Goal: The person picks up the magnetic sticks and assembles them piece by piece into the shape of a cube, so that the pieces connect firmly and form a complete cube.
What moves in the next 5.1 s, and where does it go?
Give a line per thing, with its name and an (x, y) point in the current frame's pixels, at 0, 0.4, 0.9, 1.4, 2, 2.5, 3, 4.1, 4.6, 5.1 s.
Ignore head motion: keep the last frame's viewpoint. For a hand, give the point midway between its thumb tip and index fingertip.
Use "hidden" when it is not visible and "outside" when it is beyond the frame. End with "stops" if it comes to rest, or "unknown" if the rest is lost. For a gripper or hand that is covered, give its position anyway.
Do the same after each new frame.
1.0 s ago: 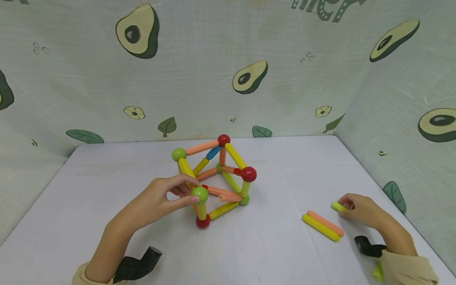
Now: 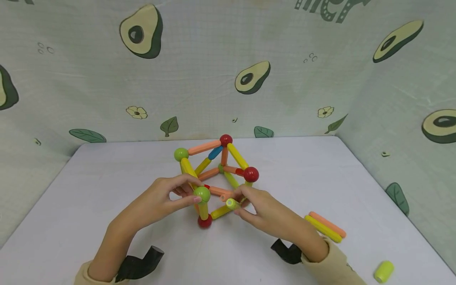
short light-green magnetic stick: (234, 204) (218, 198) (219, 197) (227, 191) (220, 194) (217, 197) stops
right hand: (234, 209) (216, 203) (218, 200) (224, 197) (215, 200) (213, 203) (215, 204) (220, 200) (275, 200) (327, 216)

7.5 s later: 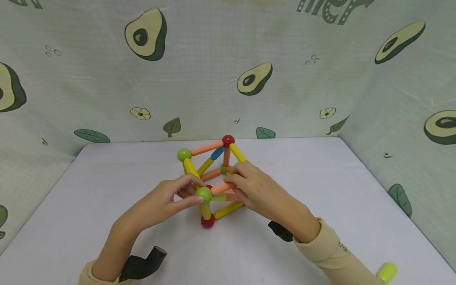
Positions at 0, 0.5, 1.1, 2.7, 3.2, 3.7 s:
short light-green magnetic stick: (387, 273) (387, 273) hidden hidden (322, 208) (261, 174)
right hand: (229, 188) (245, 190) (313, 209) unknown

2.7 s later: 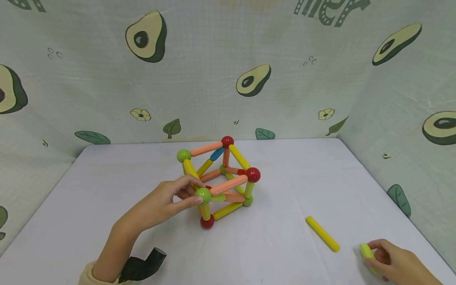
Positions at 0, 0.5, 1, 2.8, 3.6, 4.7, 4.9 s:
short light-green magnetic stick: hidden (321, 208) (259, 173) (196, 157) stops

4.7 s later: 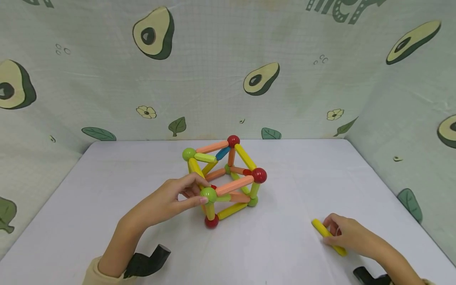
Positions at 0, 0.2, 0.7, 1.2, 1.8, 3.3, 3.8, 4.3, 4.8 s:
long yellow magnetic stick: (328, 237) (328, 237) (321, 225) (299, 194) (245, 165) (240, 153) (232, 161) (229, 165) hidden
right hand: (327, 236) (327, 238) (321, 225) (298, 195) (245, 169) (242, 153) (237, 164) (231, 167) unknown

